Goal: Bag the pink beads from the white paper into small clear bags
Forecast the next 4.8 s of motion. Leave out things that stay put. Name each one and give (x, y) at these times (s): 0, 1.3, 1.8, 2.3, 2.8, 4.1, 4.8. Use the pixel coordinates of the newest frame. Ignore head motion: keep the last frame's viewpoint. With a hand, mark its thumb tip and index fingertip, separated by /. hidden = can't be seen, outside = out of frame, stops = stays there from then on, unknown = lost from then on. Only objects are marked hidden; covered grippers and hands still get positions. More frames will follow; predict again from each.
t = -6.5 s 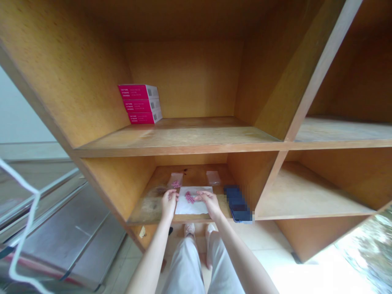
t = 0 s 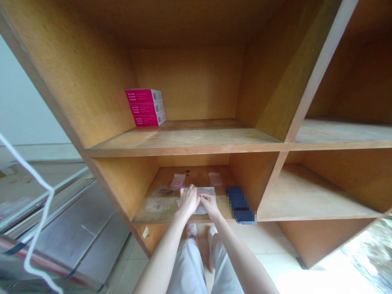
left hand: (197, 196)/(197, 193) (199, 193)/(199, 195) (200, 195)/(200, 196) (199, 203)/(200, 190) (196, 200)/(199, 192) (200, 204)/(197, 192) (197, 201)/(196, 191)

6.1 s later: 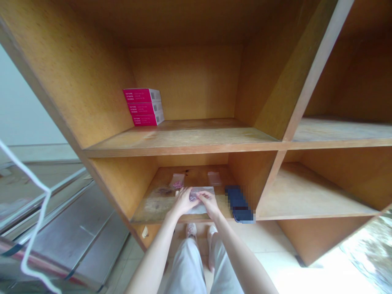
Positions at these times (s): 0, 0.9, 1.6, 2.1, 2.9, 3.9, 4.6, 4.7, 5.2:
small clear zip bag: (193, 197) (185, 196) (184, 196) (184, 197) (185, 197) (186, 198) stops
left hand: (199, 200)/(194, 190) (188, 198)/(184, 190) (187, 198)/(183, 191) (188, 198)/(182, 191) (188, 199)/(183, 191) (189, 202)/(184, 192) (189, 204)/(185, 196) stops
right hand: (198, 195)/(197, 195) (200, 193)/(198, 194) (198, 194)/(196, 194) (199, 198)/(195, 201) (198, 200)/(196, 202) (190, 193)/(190, 197) (188, 200)/(184, 202) stops

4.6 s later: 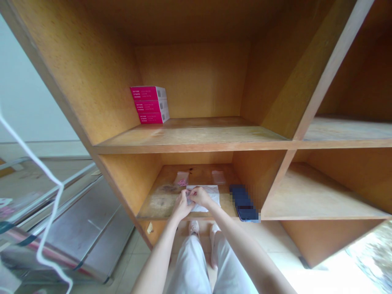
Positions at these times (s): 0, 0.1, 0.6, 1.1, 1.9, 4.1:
right hand: (192, 197)/(189, 200) (192, 197)/(189, 200) (192, 195)/(192, 201) (196, 189)/(196, 195) (201, 196)/(199, 198) unknown

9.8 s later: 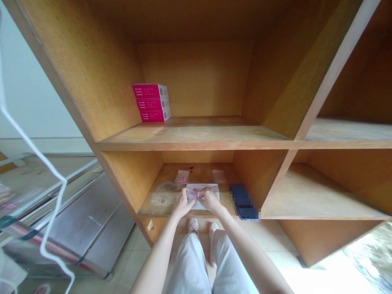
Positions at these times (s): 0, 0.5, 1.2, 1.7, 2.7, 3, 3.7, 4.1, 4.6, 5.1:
small clear zip bag: (191, 195) (192, 195) (191, 196) (191, 197) (191, 194) (196, 196) (198, 200) stops
pile of pink beads: (198, 195) (196, 194) (192, 195) (191, 196) (191, 197) (196, 196) (199, 211) (200, 211) (201, 210) (199, 207)
left hand: (193, 200)/(191, 192) (194, 200)/(190, 192) (194, 199)/(191, 192) (193, 198)/(190, 192) (194, 198)/(189, 189) (190, 192)/(192, 193) (197, 189)/(196, 189) (194, 191)/(195, 194) stops
right hand: (201, 199)/(199, 199) (201, 197)/(200, 199) (194, 193)/(191, 196) (190, 196)/(189, 201) (198, 191)/(195, 189) (203, 191)/(201, 187) (205, 190)/(204, 187) (204, 190)/(204, 187) (204, 189)/(204, 187) (205, 189)/(205, 192)

